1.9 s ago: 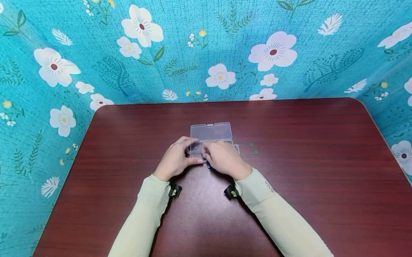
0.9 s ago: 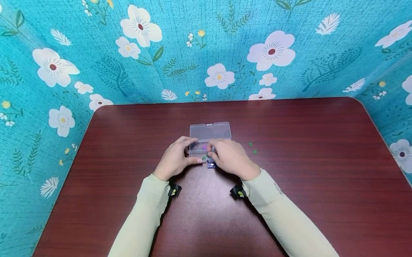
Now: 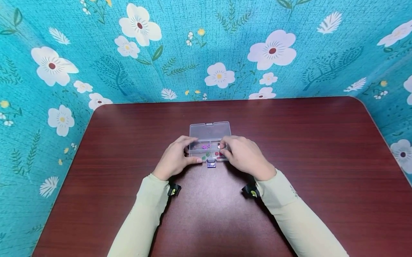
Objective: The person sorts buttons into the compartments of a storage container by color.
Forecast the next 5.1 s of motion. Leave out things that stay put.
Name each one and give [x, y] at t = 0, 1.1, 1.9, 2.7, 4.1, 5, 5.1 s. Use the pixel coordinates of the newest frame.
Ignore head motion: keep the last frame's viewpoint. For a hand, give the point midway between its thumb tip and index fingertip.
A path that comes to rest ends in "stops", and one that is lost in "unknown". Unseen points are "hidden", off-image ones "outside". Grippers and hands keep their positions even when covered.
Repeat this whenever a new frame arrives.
right hand: [225, 150] [240, 150] [248, 152] [257, 152] [258, 153] stops

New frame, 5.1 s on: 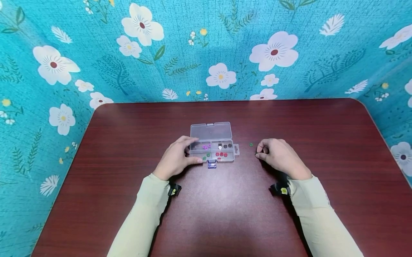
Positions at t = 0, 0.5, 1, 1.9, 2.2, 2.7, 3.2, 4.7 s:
small green button: [256, 153] [256, 152] [253, 152] [237, 150] hidden hidden hidden [205, 152]
right hand: [262, 154] [262, 154] [258, 153] [244, 151] [239, 151] [230, 150] [224, 151] [210, 153]

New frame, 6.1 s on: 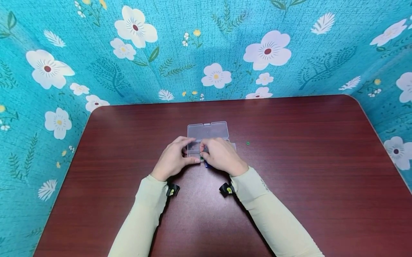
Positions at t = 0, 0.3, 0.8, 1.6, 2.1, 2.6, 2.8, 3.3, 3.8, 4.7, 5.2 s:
right hand: [205, 154] [205, 152] [209, 151] [217, 149] [222, 149] [231, 146] [234, 145] [239, 143] [245, 144] [251, 144] [252, 143]

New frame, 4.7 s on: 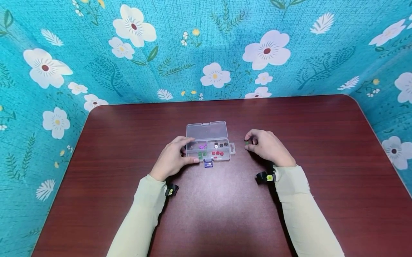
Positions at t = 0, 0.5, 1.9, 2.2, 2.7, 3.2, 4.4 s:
small green button: [247, 142] [247, 142] [247, 143] [247, 142] [247, 142] [245, 142] [233, 144]
right hand: [250, 144] [251, 143] [251, 144] [251, 144] [252, 144] [250, 143] [238, 144]

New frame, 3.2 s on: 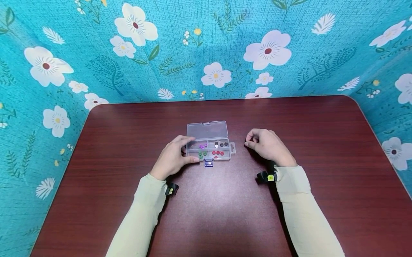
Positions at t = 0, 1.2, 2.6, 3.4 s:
small green button: [246, 142] [233, 143] hidden hidden
right hand: [251, 143] [238, 144] [208, 151] [202, 153]

